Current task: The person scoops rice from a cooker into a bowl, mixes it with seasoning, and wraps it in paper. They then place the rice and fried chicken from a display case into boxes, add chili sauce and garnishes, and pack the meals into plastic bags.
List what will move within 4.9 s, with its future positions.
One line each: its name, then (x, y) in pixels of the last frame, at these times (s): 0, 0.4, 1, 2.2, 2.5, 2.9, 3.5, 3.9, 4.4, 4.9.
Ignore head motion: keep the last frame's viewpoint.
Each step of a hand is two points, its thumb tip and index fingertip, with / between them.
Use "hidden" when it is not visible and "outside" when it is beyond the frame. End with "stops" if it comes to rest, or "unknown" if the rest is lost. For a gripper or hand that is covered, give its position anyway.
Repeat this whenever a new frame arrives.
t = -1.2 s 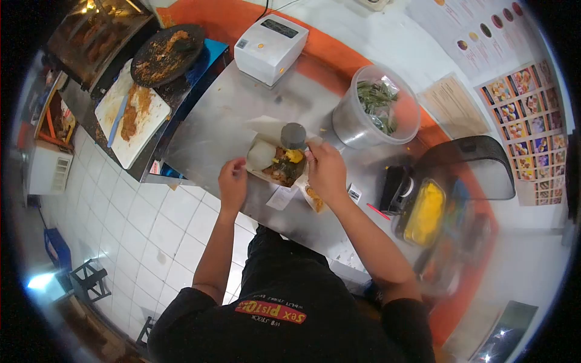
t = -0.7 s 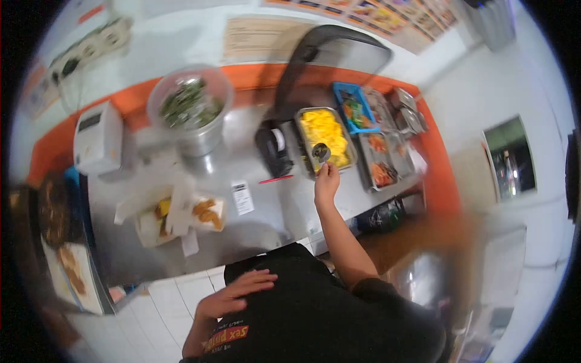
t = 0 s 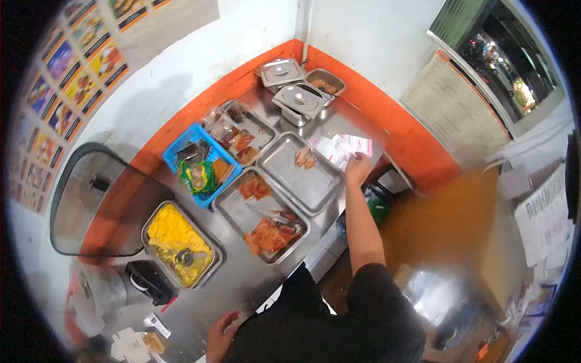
pack of plastic bags with pink label: (345, 149) (346, 145) (381, 137) (413, 105) (403, 115) (397, 120) (388, 119) (374, 105) (367, 109) (367, 109)
small clear plastic bag: hidden hidden hidden (377, 112) (372, 119) (371, 117) (369, 115) (358, 109) (344, 110) (342, 110)
black sauce spoon: hidden (326, 91) (326, 91) (326, 91) (326, 91) (326, 91) (326, 91) (326, 91) (326, 85) (337, 87)
left hand: (235, 324)/(233, 311) (262, 273)/(259, 260) (369, 172)/(373, 162) (379, 113)/(376, 113) (377, 123)/(375, 120) (376, 123)/(375, 121) (376, 119)/(376, 100) (363, 116)/(352, 95) (352, 120)/(335, 98) (347, 119)/(331, 98)
right hand: (351, 152)/(353, 152) (348, 137)/(351, 136) (363, 146)/(360, 145) (383, 108)/(381, 112) (373, 120)/(371, 124) (369, 119)/(372, 119) (363, 116)/(368, 115) (360, 104)/(358, 98) (331, 79)/(330, 77) (338, 78)/(336, 81)

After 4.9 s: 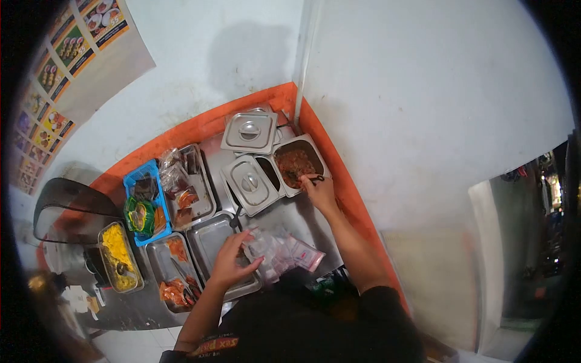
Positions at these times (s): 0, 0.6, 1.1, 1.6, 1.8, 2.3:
small clear plastic bag: (256, 246) (254, 248) (257, 248) (257, 249) (258, 248) (276, 174)
black sauce spoon: (309, 178) (311, 174) (308, 177) (299, 169) (303, 164) (321, 158)
left hand: (259, 257)/(247, 227) (258, 259)/(247, 230) (261, 259)/(251, 232) (263, 260)/(253, 233) (265, 259)/(255, 231) (287, 185)/(271, 151)
right hand: (305, 174)/(303, 177) (314, 169)/(309, 171) (310, 175)/(308, 175) (304, 165)/(299, 164) (311, 160)/(306, 159) (336, 159)/(331, 157)

